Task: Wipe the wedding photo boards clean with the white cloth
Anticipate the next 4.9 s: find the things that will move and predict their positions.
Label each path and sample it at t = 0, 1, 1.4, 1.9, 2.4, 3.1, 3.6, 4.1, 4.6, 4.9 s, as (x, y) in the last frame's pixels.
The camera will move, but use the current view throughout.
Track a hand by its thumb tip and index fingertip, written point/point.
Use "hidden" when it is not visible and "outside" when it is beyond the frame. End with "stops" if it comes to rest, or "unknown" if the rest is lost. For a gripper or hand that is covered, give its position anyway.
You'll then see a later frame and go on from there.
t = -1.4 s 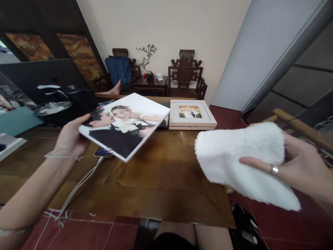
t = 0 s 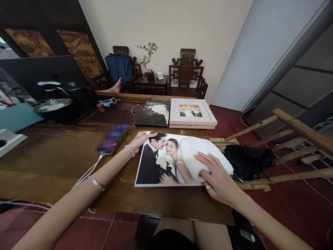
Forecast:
white fluffy cloth: (204, 158) (201, 152) (202, 177) (199, 145) (200, 158) (202, 183) (198, 149) (194, 149) (196, 179) (197, 151)
left hand: (160, 134)/(156, 136) (158, 157)/(152, 141) (157, 159)/(160, 148) (157, 160)/(160, 147) (157, 160)/(160, 149) (158, 161)/(159, 148) (158, 160)/(159, 146) (156, 160)/(159, 147) stops
right hand: (207, 179)/(200, 178) (207, 167)/(195, 167) (209, 201)/(191, 202) (201, 157)/(189, 154) (202, 176)/(187, 172) (207, 209)/(189, 209) (198, 164)/(186, 160) (193, 161)/(181, 156) (193, 205)/(179, 204) (198, 164)/(184, 159)

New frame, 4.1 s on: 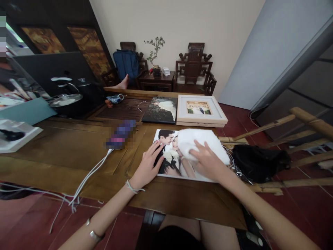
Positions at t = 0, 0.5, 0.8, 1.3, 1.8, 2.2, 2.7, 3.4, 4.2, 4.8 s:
white fluffy cloth: (202, 147) (203, 179) (205, 150) (212, 174) (194, 134) (198, 182) (190, 133) (206, 143) (199, 145) (205, 136)
right hand: (201, 161)/(188, 155) (201, 206)/(186, 203) (206, 163)/(191, 157) (215, 201)/(198, 197) (192, 142)/(180, 138) (191, 207)/(178, 204) (185, 141)/(176, 138) (204, 155)/(191, 148) (194, 157)/(185, 152) (207, 147)/(196, 143)

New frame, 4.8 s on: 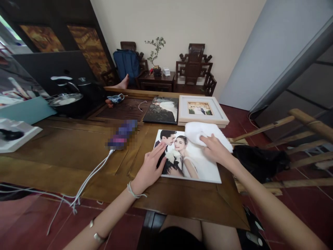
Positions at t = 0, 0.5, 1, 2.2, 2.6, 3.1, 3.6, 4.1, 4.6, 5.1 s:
white fluffy cloth: (207, 137) (209, 163) (208, 154) (209, 177) (204, 135) (204, 173) (197, 146) (192, 148) (185, 175) (188, 136)
left hand: (165, 158)/(169, 145) (165, 158)/(169, 146) (165, 158)/(169, 145) (165, 159)/(169, 146) (165, 158)/(168, 145) (164, 159)/(168, 146) (164, 157)/(168, 145) (163, 157)/(169, 144) (157, 153)/(161, 140) (164, 157)/(168, 144)
right hand: (208, 148)/(197, 143) (212, 187)/(194, 181) (211, 173)/(197, 169) (217, 204)/(194, 199) (205, 147)/(193, 143) (207, 198)/(190, 196) (193, 161)/(182, 155) (189, 161)/(177, 157) (177, 200)/(169, 202) (181, 146)/(173, 143)

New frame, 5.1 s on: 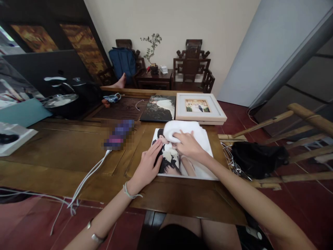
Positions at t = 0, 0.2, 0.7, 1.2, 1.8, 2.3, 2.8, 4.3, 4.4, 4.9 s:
white fluffy cloth: (185, 134) (169, 132) (212, 156) (200, 134) (189, 169) (187, 143) (196, 144) (209, 144) (213, 161) (204, 135)
right hand: (179, 144)/(170, 141) (165, 141)/(153, 137) (217, 179)/(204, 177) (201, 145)/(189, 141) (186, 193)/(174, 192) (180, 156)/(171, 153) (193, 161)/(181, 155) (210, 160)/(200, 157) (216, 185)/(202, 183) (205, 145)/(193, 142)

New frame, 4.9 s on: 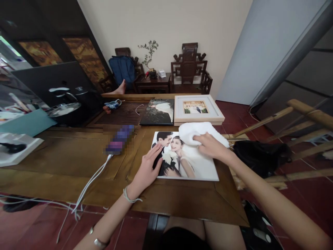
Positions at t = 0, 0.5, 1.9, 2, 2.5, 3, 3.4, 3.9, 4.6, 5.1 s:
white fluffy cloth: (202, 135) (211, 176) (200, 134) (200, 134) (205, 180) (195, 148) (192, 161) (190, 156) (176, 147) (199, 155)
left hand: (161, 159)/(164, 146) (162, 158)/(165, 147) (162, 158)/(164, 146) (162, 158)/(164, 146) (162, 158)/(164, 146) (162, 158)/(164, 146) (160, 157)/(164, 147) (159, 158)/(164, 146) (150, 154)/(156, 142) (162, 161)/(166, 148)
right hand: (203, 145)/(192, 144) (221, 206)/(203, 203) (200, 142)/(189, 140) (201, 142)/(190, 140) (214, 210)/(193, 207) (192, 165)/(181, 161) (191, 181)/(178, 178) (184, 173)/(174, 170) (166, 164)/(162, 163) (201, 174)/(186, 171)

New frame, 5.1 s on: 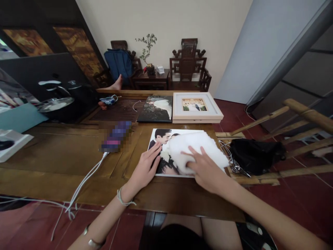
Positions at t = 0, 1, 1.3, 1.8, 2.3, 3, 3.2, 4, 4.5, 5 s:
white fluffy cloth: (198, 153) (207, 163) (204, 155) (206, 152) (197, 141) (197, 182) (188, 144) (189, 164) (169, 157) (187, 136)
left hand: (160, 158)/(164, 146) (161, 159)/(165, 147) (161, 159)/(165, 147) (161, 159)/(165, 147) (159, 158)/(163, 145) (159, 158)/(162, 145) (159, 158)/(162, 145) (158, 157)/(162, 145) (141, 151)/(145, 136) (159, 156)/(163, 143)
right hand: (199, 172)/(185, 169) (212, 188)/(200, 189) (208, 176)/(192, 172) (207, 172)/(193, 169) (198, 155)/(186, 152) (199, 213)/(182, 208) (186, 159)/(175, 154) (191, 186)/(176, 184) (163, 180)/(157, 180) (184, 149)/(174, 146)

